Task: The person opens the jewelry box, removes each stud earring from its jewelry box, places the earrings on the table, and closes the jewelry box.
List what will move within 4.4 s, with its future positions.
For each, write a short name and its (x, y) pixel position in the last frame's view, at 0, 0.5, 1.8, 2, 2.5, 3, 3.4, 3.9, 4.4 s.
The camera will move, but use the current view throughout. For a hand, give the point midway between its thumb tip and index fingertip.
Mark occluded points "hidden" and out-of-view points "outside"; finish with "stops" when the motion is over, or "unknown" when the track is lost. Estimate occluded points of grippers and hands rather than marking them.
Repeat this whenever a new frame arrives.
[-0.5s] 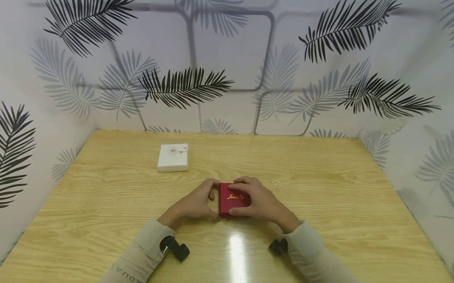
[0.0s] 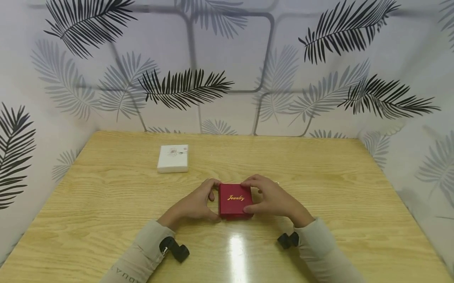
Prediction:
right hand: (242, 193) (242, 193) (227, 194) (230, 193) (234, 195) (232, 196) (233, 197) (237, 196) (238, 196)

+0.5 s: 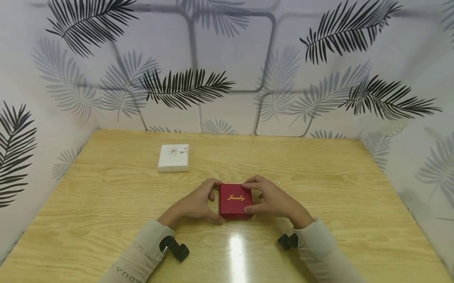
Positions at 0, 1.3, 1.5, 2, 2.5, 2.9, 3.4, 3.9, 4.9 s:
red jewelry box lid with gold lettering: (236, 200) (235, 199) (236, 200) (236, 200) (235, 199) (235, 200) (235, 200) (236, 199) (251, 182)
left hand: (225, 197) (225, 198) (225, 197) (226, 198) (225, 197) (225, 197) (225, 197) (225, 196) (219, 189)
right hand: (242, 193) (227, 194) (231, 193) (234, 195) (232, 196) (233, 197) (237, 196) (238, 196) (253, 180)

